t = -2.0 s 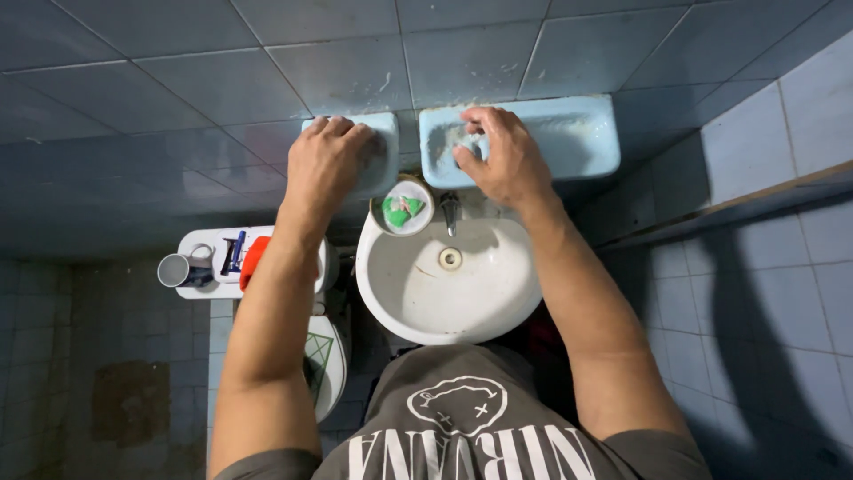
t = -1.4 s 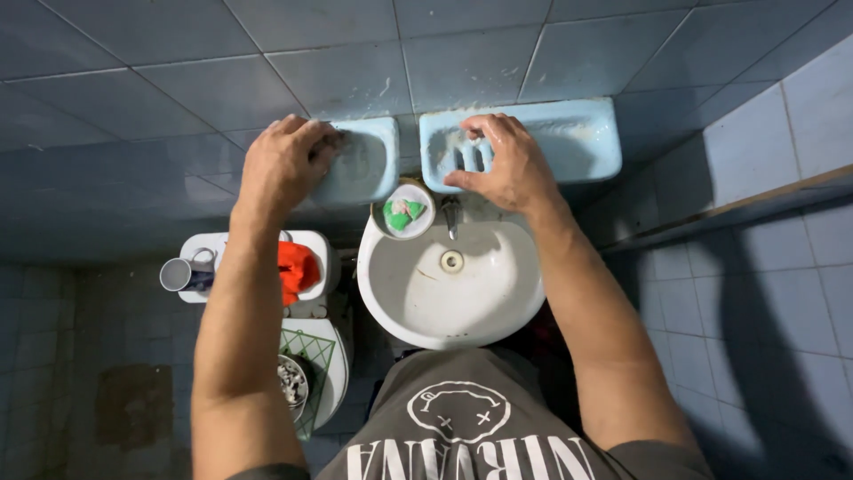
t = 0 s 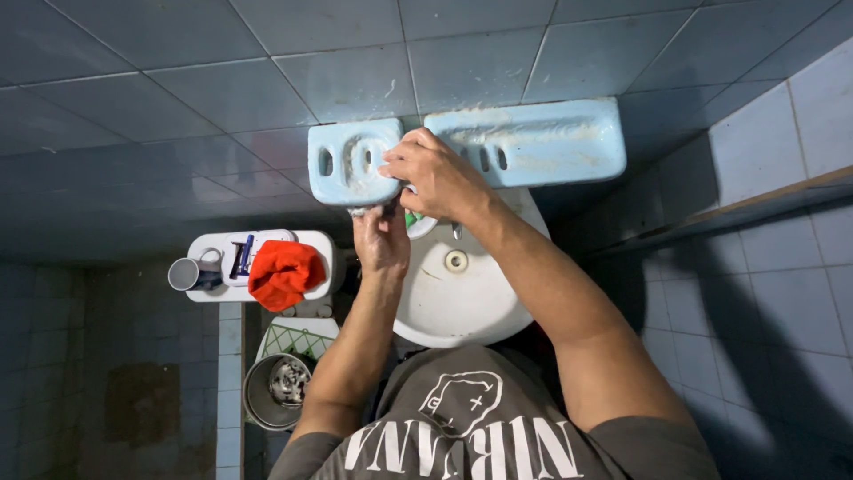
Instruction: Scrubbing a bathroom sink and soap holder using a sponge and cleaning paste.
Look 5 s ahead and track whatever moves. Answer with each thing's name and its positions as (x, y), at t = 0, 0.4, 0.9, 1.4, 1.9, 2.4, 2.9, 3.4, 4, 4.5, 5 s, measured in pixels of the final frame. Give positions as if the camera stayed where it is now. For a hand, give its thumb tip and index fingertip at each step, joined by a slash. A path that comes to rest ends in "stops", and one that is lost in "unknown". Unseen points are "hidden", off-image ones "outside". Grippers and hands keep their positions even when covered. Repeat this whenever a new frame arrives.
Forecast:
gray steel wool scrubber: (369, 211) (376, 213) (342, 210) (347, 212) (352, 214) (357, 216) hidden hidden (304, 201) (332, 160) (334, 131)
left hand: (381, 207)/(366, 180) (383, 215)/(374, 194) (338, 205)/(338, 188) (353, 186)/(361, 164) (363, 192)/(366, 169) (354, 211)/(356, 177) (347, 182)/(361, 158) (363, 188)/(373, 165) (314, 205)/(299, 192) (324, 163)/(333, 146) (324, 137)/(336, 123)
right hand: (404, 190)/(383, 171) (406, 190)/(382, 173) (410, 190)/(382, 172) (408, 189)/(380, 174) (393, 196)/(371, 172) (379, 208)/(355, 163) (373, 207)/(354, 160) (378, 194)/(360, 152) (385, 217)/(370, 170) (380, 194)/(373, 174) (384, 198)/(373, 178)

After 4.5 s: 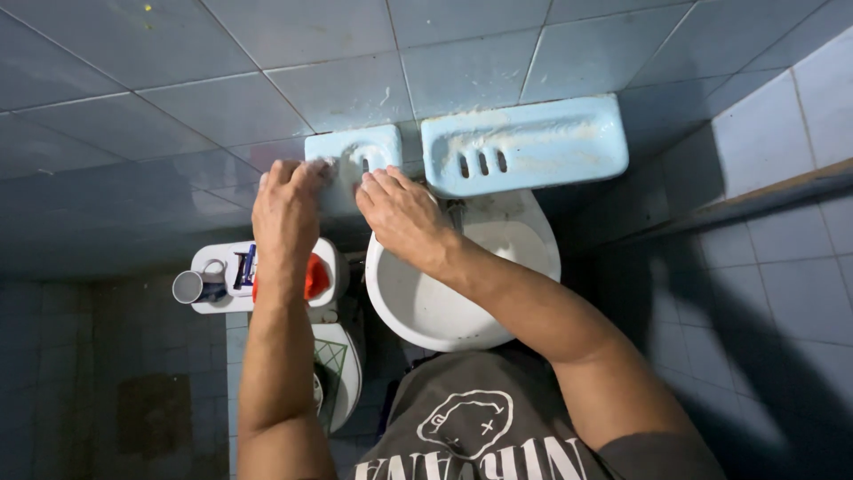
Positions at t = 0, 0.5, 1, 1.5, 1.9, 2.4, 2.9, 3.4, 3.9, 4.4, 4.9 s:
gray steel wool scrubber: (324, 172) (324, 143) (346, 166) (358, 139) (364, 151) stops
left hand: (312, 182)/(320, 164) (311, 155)/(322, 140) (329, 174)/(344, 163) (350, 148)/(358, 138) (358, 167)/(367, 142) (287, 223)/(284, 215) (398, 237)/(393, 217) (389, 209)/(387, 202) (372, 207)/(374, 194) (363, 206)/(373, 200) (350, 211)/(360, 197)
right hand: (371, 209)/(363, 189) (375, 212)/(364, 193) (376, 207)/(373, 203) (379, 216)/(377, 214) (382, 255)/(385, 249) (408, 221)/(407, 218) (404, 214)/(409, 205) (404, 213)/(401, 193) (403, 219)/(399, 198) (401, 221)/(413, 209) (409, 203)/(418, 202)

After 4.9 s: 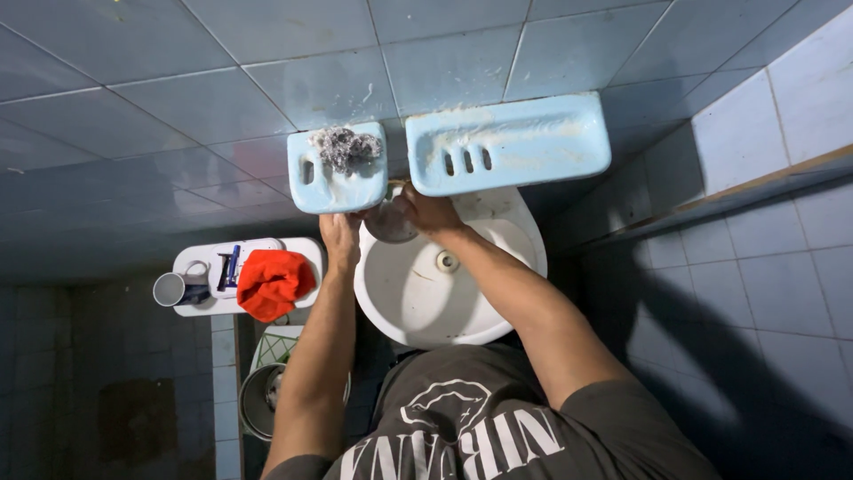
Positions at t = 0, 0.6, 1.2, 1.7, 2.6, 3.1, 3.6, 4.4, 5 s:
gray steel wool scrubber: (346, 148) (346, 148) (346, 148) (331, 164) (327, 149) (331, 160) (291, 177) (308, 172) (297, 207)
green sponge: (386, 205) (389, 205) (377, 220) (346, 149) (357, 135) (362, 128) (368, 158) (358, 164) (311, 150)
left hand: (338, 206)/(348, 192) (373, 212)/(383, 212) (313, 190)/(301, 166) (342, 176)/(331, 149) (318, 154)/(330, 137) (314, 163)/(326, 146) (306, 172)/(297, 158) (306, 171)/(308, 158) (290, 202)/(286, 186)
right hand: (396, 199)/(406, 197) (371, 215)/(373, 194) (378, 234)/(381, 206) (362, 154)/(347, 140) (356, 174)/(359, 179) (359, 170)/(362, 174) (374, 184)/(362, 174) (369, 185)/(358, 184) (321, 173)/(305, 167)

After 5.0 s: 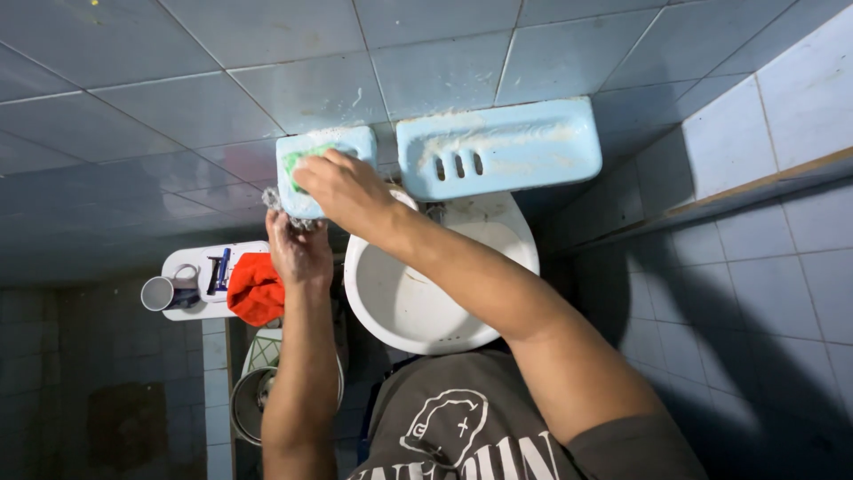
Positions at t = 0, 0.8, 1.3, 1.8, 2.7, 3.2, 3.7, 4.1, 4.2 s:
gray steel wool scrubber: (289, 213) (326, 222) (337, 225) (327, 232) (328, 149) (337, 176) (329, 165) (343, 168) (349, 160)
green sponge: (304, 164) (324, 170) (319, 162) (332, 180) (358, 143) (430, 145) (514, 137) (523, 137) (497, 141)
left hand: (282, 211)/(279, 193) (301, 195)/(311, 172) (320, 197)/(330, 178) (312, 222)/(306, 205) (321, 154)/(323, 142) (331, 179)/(338, 170) (331, 183)/(337, 172) (339, 181)/(347, 173) (339, 167)/(346, 157)
right hand: (314, 182)/(298, 176) (336, 193)/(324, 186) (332, 177)/(326, 174) (349, 191)/(340, 196) (363, 178)/(360, 179) (447, 164)/(430, 154) (513, 169)/(503, 153) (519, 163)/(514, 151) (503, 167)/(498, 154)

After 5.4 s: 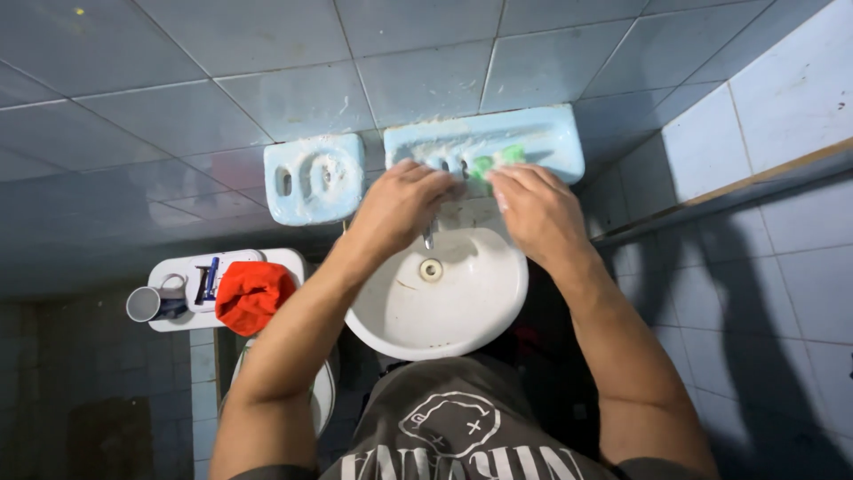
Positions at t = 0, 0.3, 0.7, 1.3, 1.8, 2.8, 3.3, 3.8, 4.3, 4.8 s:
gray steel wool scrubber: (450, 191) (463, 166) (461, 161) (475, 210) (431, 212) (453, 129) (465, 126) (477, 122) stops
green sponge: (494, 163) (493, 146) (492, 142) (523, 172) (526, 172) (533, 138) (565, 103) (540, 118) (546, 117) (546, 108)
left hand: (442, 202)/(452, 181) (448, 170)/(460, 158) (458, 170)/(458, 166) (455, 210)/(478, 203) (416, 214)/(437, 205) (443, 144)/(453, 130) (544, 134)/(544, 126) (461, 139)/(468, 126) (480, 140)/(480, 131) (520, 124)/(516, 121)
right hand: (500, 191)/(491, 173) (498, 177)/(497, 172) (486, 179)/(486, 179) (524, 195)/(518, 178) (529, 195)/(523, 180) (539, 127)/(543, 124) (574, 108)/(578, 99) (540, 126)/(548, 113) (544, 131)/(552, 111) (546, 124)/(553, 102)

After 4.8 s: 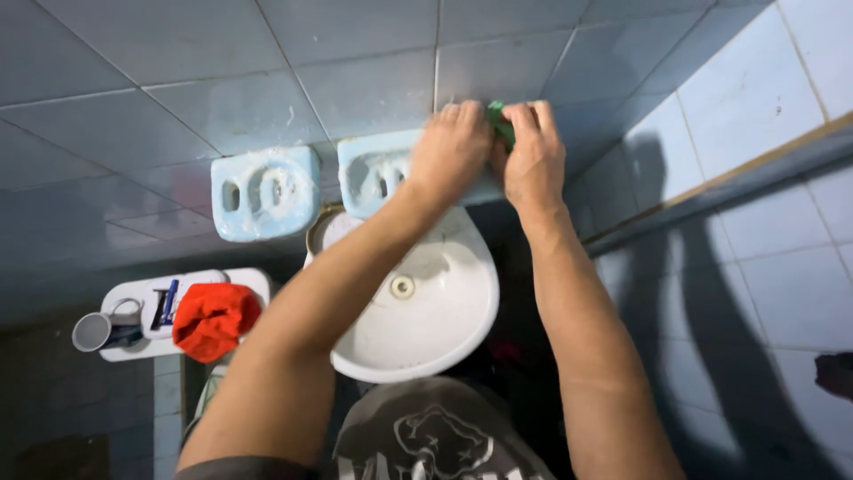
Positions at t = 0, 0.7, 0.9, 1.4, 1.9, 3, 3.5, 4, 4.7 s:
gray steel wool scrubber: (440, 132) (431, 130) (420, 133) (391, 142) (375, 195) (385, 180) (391, 197) (396, 210) (264, 162)
green sponge: (500, 121) (502, 128) (500, 123) (460, 138) (384, 158) (458, 152) (473, 175) (485, 181) (364, 179)
left hand: (478, 137)/(474, 135) (421, 155)/(425, 146) (477, 145)/(477, 140) (379, 159)/(394, 139) (371, 207)/(374, 184) (377, 192)/(378, 172) (380, 211)/(392, 190) (384, 223)/(399, 203) (265, 173)/(260, 154)
right hand: (501, 137)/(505, 115) (495, 141)/(493, 117) (495, 144)/(495, 113) (464, 155)/(449, 133) (390, 198)/(383, 184) (461, 178)/(450, 161) (479, 197)/(468, 173) (488, 202)/(480, 178) (372, 208)/(357, 184)

